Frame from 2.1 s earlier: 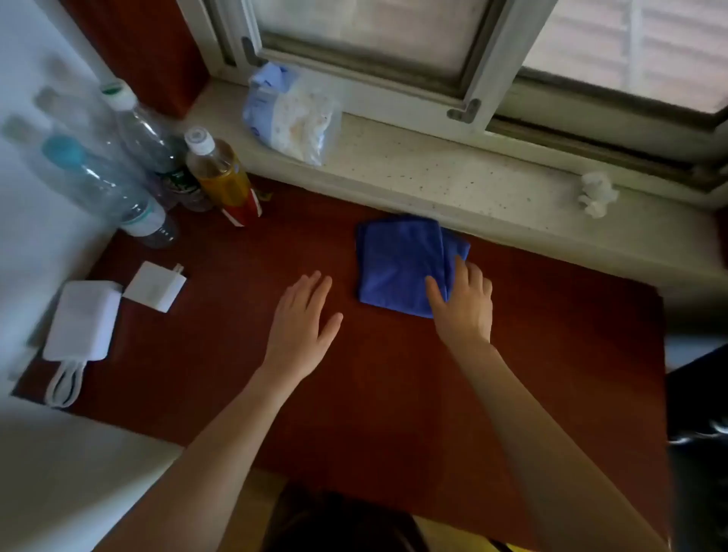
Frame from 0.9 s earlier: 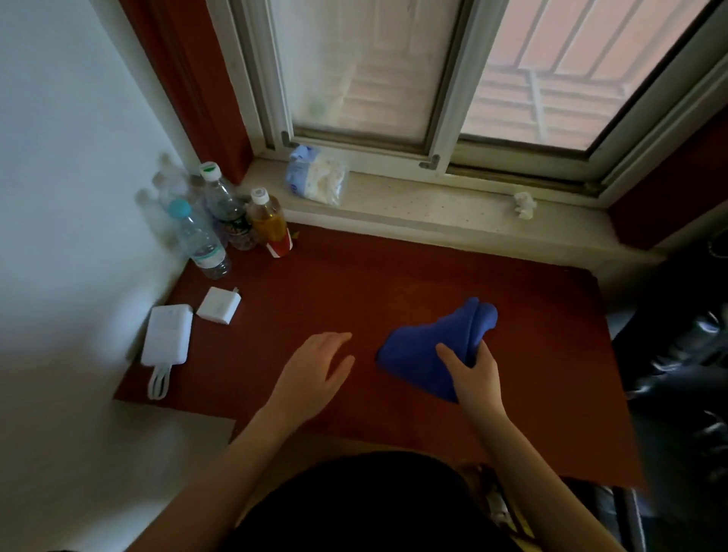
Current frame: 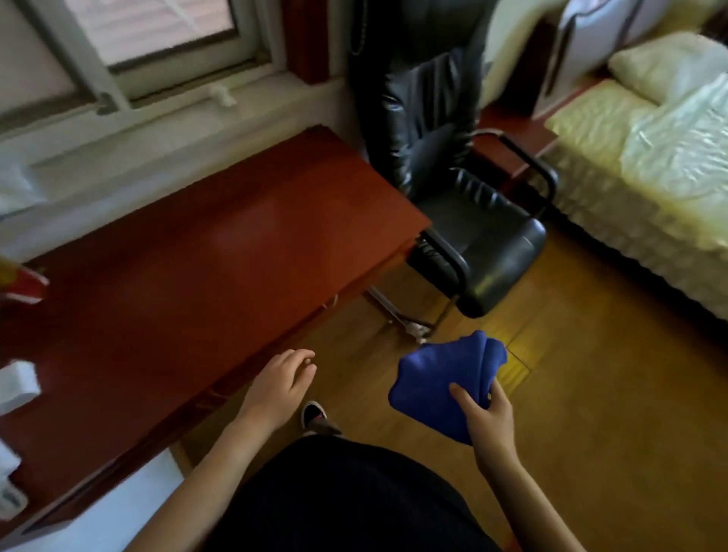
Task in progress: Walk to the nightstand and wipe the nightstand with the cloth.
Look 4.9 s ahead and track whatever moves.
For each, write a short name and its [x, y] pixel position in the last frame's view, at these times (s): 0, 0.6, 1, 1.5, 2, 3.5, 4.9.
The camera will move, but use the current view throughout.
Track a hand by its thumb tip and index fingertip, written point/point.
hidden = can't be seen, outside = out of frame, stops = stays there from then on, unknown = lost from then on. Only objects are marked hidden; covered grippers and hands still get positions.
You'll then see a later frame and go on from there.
blue cloth: [446, 382] outside outside outside outside [528, 138] [511, 115]
left hand: [313, 360]/[314, 350] [498, 431]/[494, 422] [581, 342]/[573, 340] [691, 249]/[681, 250] [671, 186]/[663, 189] [501, 156]/[487, 164] [499, 161]/[489, 163]
right hand: [453, 383]/[462, 371] outside outside outside outside [534, 137]/[535, 135] [503, 115]/[499, 108]

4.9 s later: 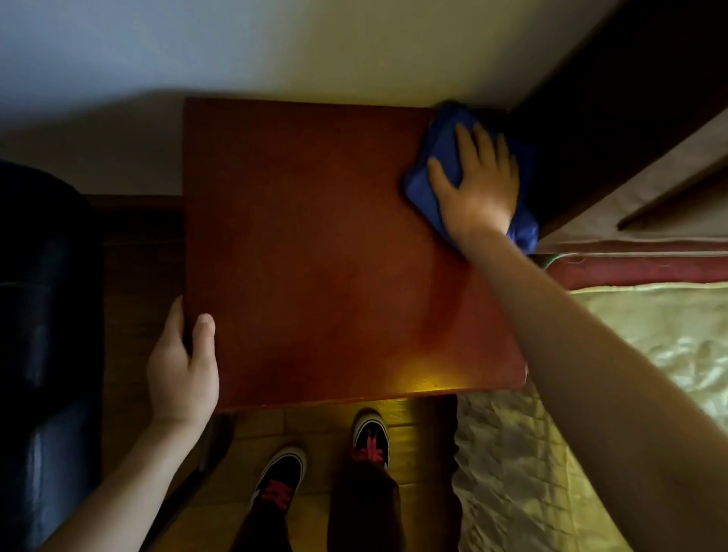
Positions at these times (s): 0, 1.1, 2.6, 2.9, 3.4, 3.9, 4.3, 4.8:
blue cloth: [469, 180] [415, 230] [319, 146] [303, 314] [253, 192] [283, 227] [305, 344] [309, 341]
left hand: [204, 318]/[198, 292] [203, 315]/[194, 291] [196, 316]/[187, 293] [182, 319]/[186, 296] [185, 318]/[188, 293] [184, 318]/[186, 294] [184, 320]/[194, 295] [199, 342]/[189, 315]
right hand: [434, 163]/[462, 130] [365, 234]/[383, 189] [268, 147]/[276, 107] [256, 343]/[248, 289] [203, 210]/[199, 162] [230, 240]/[237, 190] [256, 367]/[258, 311] [323, 358]/[384, 349]

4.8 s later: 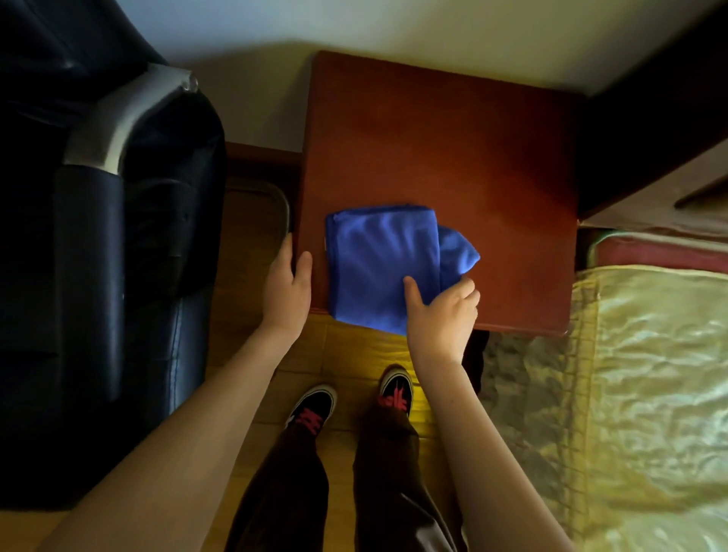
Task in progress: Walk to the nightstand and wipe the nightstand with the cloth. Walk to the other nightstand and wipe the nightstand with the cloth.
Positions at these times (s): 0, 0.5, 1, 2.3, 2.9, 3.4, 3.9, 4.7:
blue cloth: [392, 265] [428, 282] hidden hidden hidden hidden hidden hidden
left hand: [307, 251]/[294, 233] [292, 264]/[285, 245] unknown
right hand: [406, 278]/[453, 282] [430, 273]/[433, 290] unknown

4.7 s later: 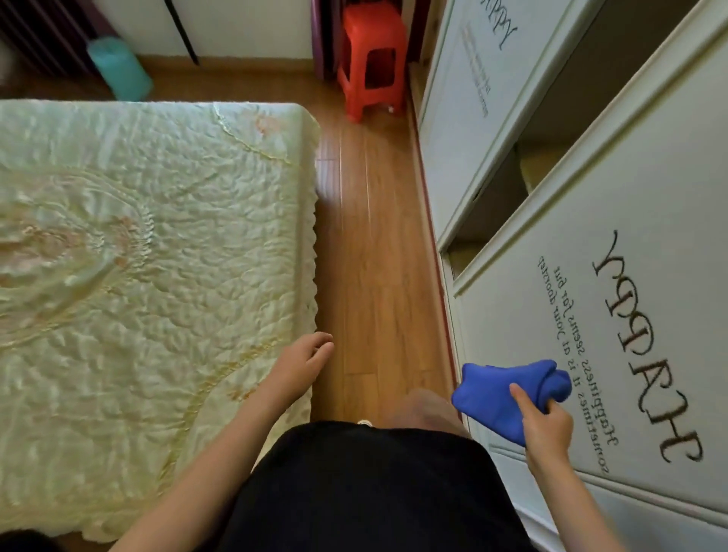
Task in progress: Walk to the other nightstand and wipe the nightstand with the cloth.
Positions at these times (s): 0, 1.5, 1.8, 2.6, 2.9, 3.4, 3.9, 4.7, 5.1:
blue cloth: [508, 397] [426, 8] outside outside outside outside outside outside outside
left hand: [332, 343]/[335, 338] [325, 2]/[330, 7] outside outside outside outside outside outside outside
right hand: [513, 384]/[517, 399] [427, 2]/[429, 5] outside outside outside outside outside outside outside

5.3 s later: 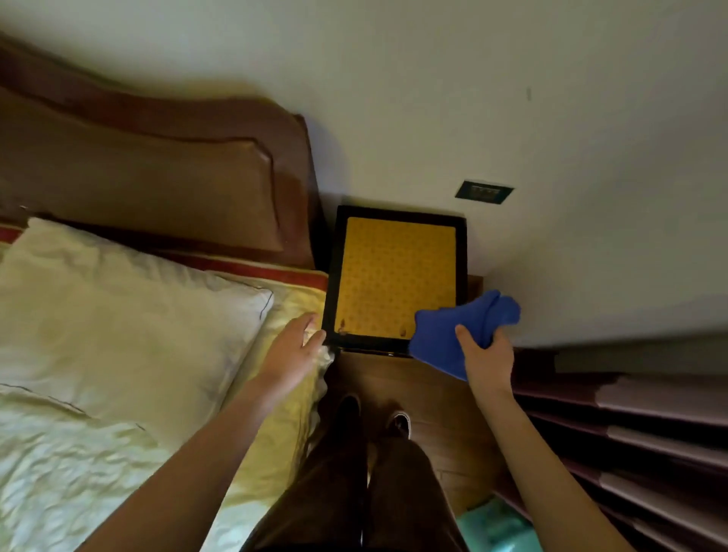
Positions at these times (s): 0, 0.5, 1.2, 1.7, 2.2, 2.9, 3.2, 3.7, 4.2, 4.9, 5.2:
blue cloth: [461, 333] [422, 307] [433, 253] [424, 318] [408, 246] [403, 314] [407, 244] [385, 306] [377, 246] [367, 301] [387, 320]
left hand: [324, 331]/[320, 314] [337, 291]/[332, 294] [334, 292]/[340, 289] [335, 293]/[337, 291] [334, 293]/[337, 287] [328, 293]/[333, 288] [327, 295]/[333, 289] [325, 293]/[331, 287] [326, 292]/[331, 286] [320, 294]/[334, 288] [330, 295]/[333, 287]
right hand: [457, 325]/[472, 317] [435, 313]/[440, 313] [418, 247]/[427, 229] [404, 320]/[414, 298] [388, 242]/[395, 225] [382, 314]/[389, 293] [389, 238]/[396, 222] [365, 312]/[368, 289] [358, 245]/[362, 229] [348, 304]/[350, 286] [369, 321]/[372, 300]

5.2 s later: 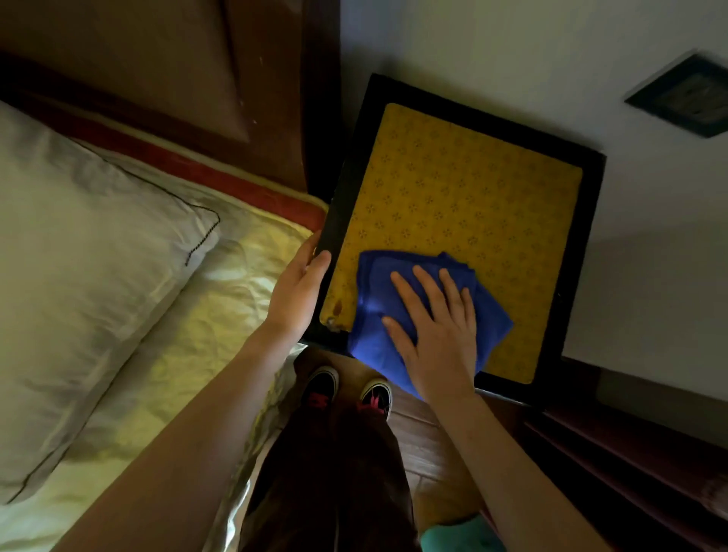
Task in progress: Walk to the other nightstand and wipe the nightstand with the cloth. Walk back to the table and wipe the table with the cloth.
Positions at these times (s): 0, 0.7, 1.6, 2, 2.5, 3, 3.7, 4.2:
blue cloth: [422, 320] [434, 251] outside outside hidden hidden hidden hidden
left hand: [325, 249]/[332, 233] [323, 252]/[327, 236] [244, 375]/[287, 326] outside unknown
right hand: [387, 314]/[400, 275] [435, 285]/[505, 289] outside unknown

